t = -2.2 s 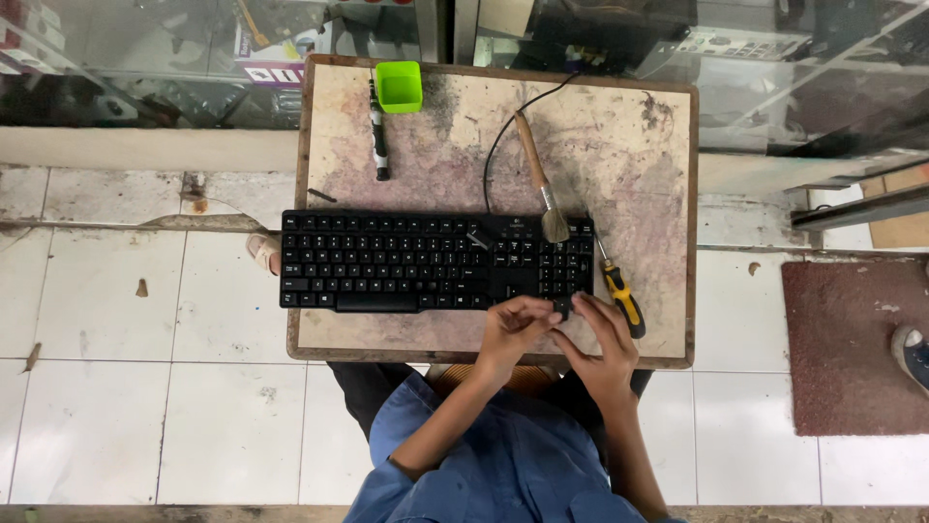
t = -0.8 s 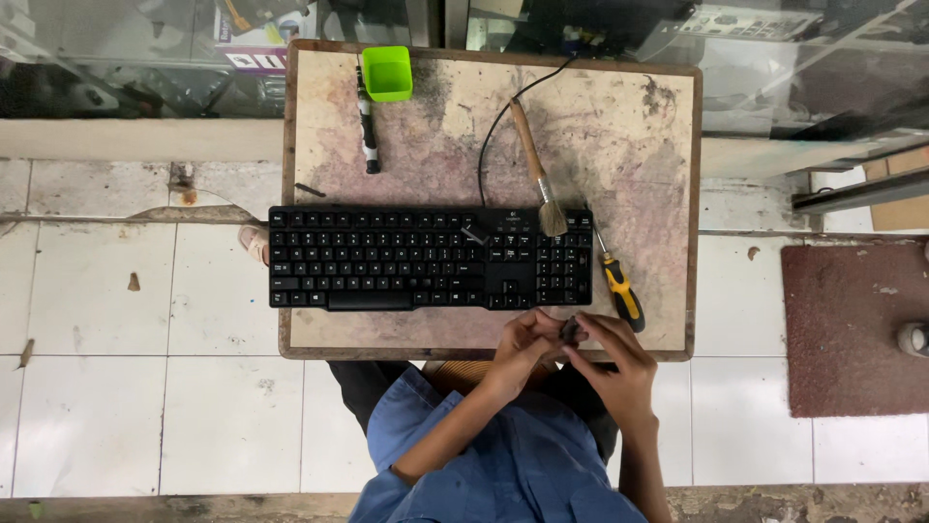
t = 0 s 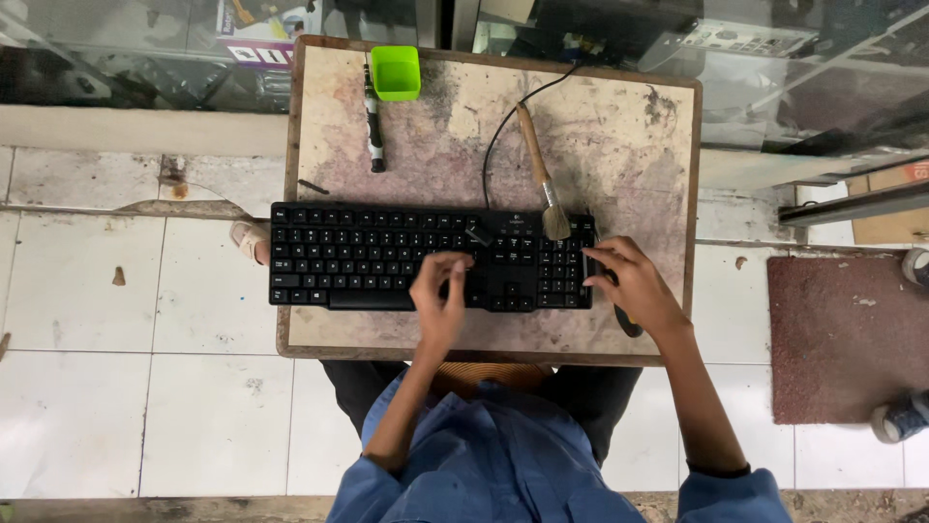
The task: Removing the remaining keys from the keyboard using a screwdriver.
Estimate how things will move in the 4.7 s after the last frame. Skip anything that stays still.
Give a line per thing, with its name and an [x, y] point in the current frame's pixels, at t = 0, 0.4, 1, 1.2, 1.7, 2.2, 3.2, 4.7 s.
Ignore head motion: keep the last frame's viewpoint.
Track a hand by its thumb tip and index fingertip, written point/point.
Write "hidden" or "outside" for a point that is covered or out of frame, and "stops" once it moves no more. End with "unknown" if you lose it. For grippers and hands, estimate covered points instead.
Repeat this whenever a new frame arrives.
long black keycap: [479, 234] [479, 234] [479, 234] [479, 234] [479, 234] [479, 234] [508, 228] [586, 291]
left hand: [461, 271]/[466, 267] [441, 255]/[445, 257] [444, 254]/[446, 254] stops
right hand: [590, 286]/[587, 261] [587, 282]/[583, 256] [584, 266]/[585, 261] [583, 267]/[585, 265] [576, 293]/[587, 276] [577, 282]/[578, 289] [513, 257]/[503, 223] [585, 297]/[591, 295]

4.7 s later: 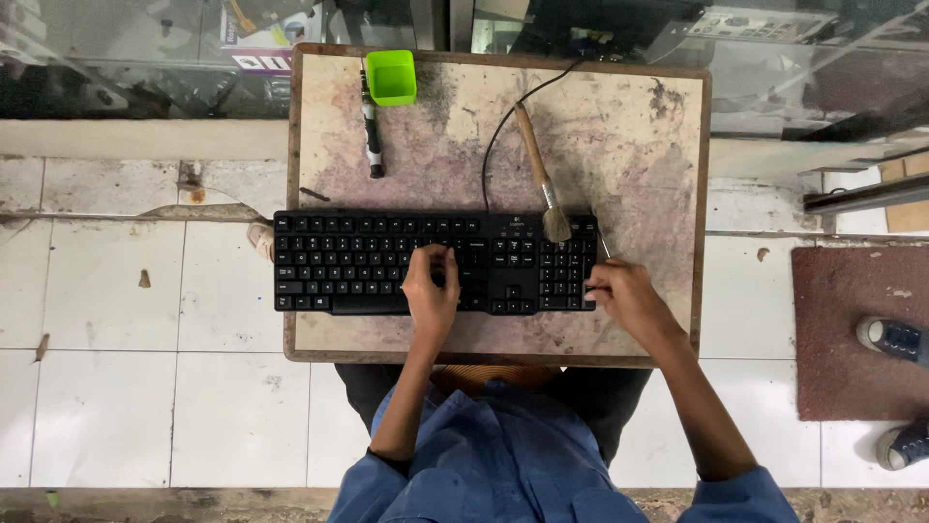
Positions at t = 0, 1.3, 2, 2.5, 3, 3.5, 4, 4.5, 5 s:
yellow and black screwdriver: [610, 260] [615, 277] [636, 313] [585, 339] [587, 381] [594, 359] [579, 375] [563, 382] [646, 348]
left hand: [448, 260]/[446, 258] [448, 271]/[450, 273] [569, 401]/[573, 369] [524, 375]/[531, 358] [522, 335]/[528, 324] [543, 321]/[555, 301] [541, 318]/[555, 306] [543, 318]/[555, 308] [551, 319]/[562, 300]
right hand: [588, 301]/[594, 299] [610, 307]/[637, 291] [622, 339]/[633, 341] [588, 380]/[592, 369] [590, 420]/[598, 407] [601, 401]/[607, 363] [575, 414]/[584, 372] [556, 415]/[570, 380] [639, 378]/[651, 348]

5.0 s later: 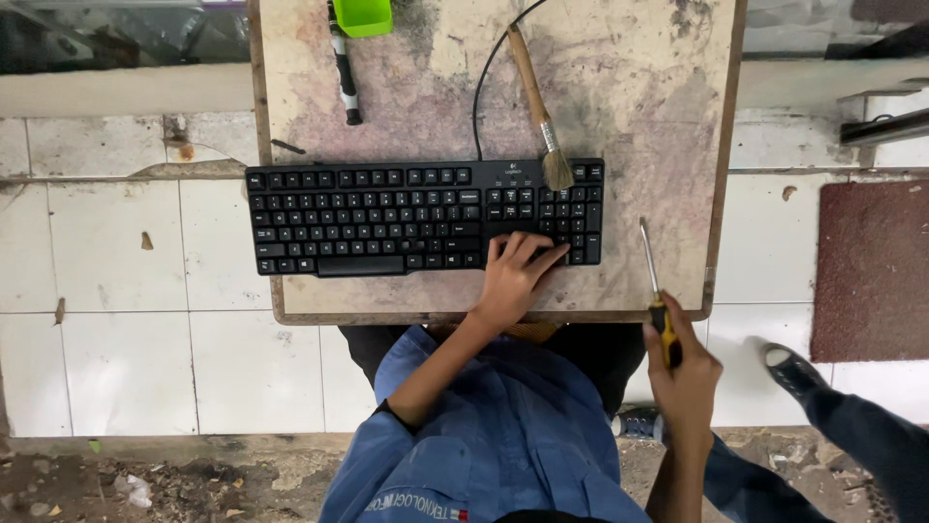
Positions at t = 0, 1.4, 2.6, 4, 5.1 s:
yellow and black screwdriver: [658, 302] [607, 137] stops
wooden-handled paintbrush: [539, 110] [576, 267] [568, 315] [655, 240] [654, 110]
long black keycap: [557, 256] [483, 243] [503, 249] [496, 254] [531, 256]
left hand: [555, 272]/[566, 252] [480, 258]/[487, 234] [506, 272]/[504, 252] [517, 258]/[528, 231] [529, 274]/[535, 247]
right hand: [649, 334]/[663, 301] [570, 278]/[573, 274] [508, 302]/[519, 298] [594, 242]/[604, 220] [543, 271]/[533, 256]

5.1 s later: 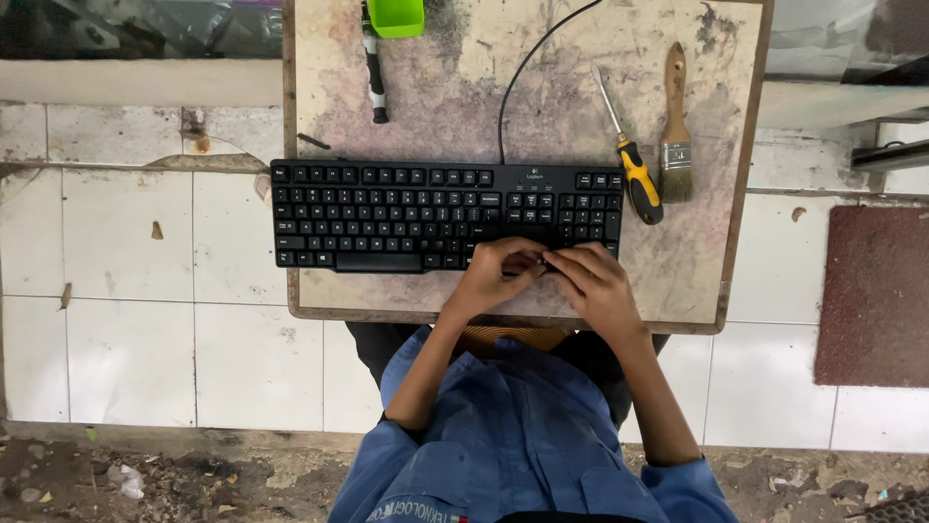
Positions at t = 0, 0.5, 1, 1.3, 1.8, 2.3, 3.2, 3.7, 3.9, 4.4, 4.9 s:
long black keycap: [544, 261] [565, 263] stops
left hand: [543, 279]/[550, 251] [548, 266]/[553, 244] [563, 274]/[563, 267] [563, 275]/[565, 268] [564, 270]/[559, 274] [562, 277]/[560, 271] [565, 277]/[565, 272] stops
right hand: [558, 276]/[549, 261] [574, 276]/[571, 262] [574, 273]/[576, 271] [576, 272]/[575, 271] [576, 266]/[578, 275] [572, 277]/[573, 272] [579, 272]/[572, 263] [579, 268]/[574, 263] [584, 266]/[579, 269] [580, 261]/[574, 260] [578, 268]/[581, 271]

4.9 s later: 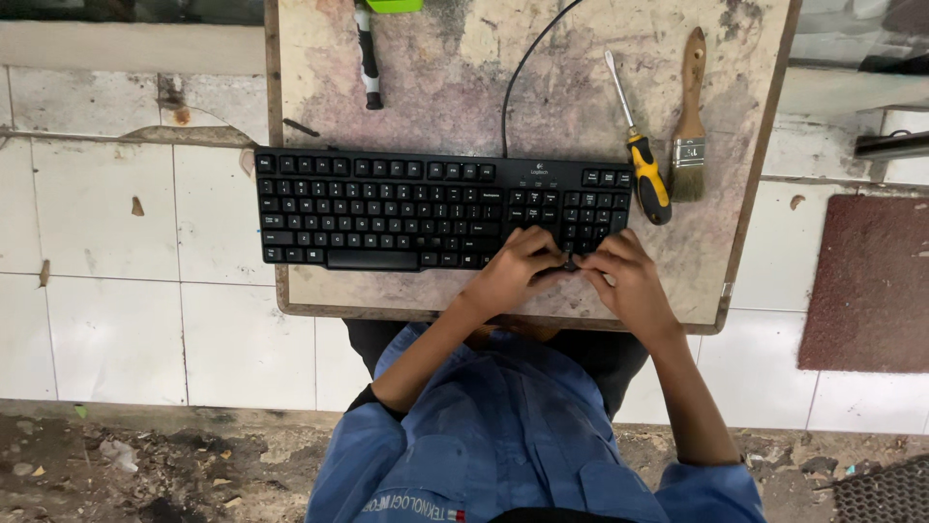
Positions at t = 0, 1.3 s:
left hand: [572, 281]/[564, 273] [566, 257]/[569, 202]
right hand: [582, 271]/[584, 275] [592, 250]/[593, 250]

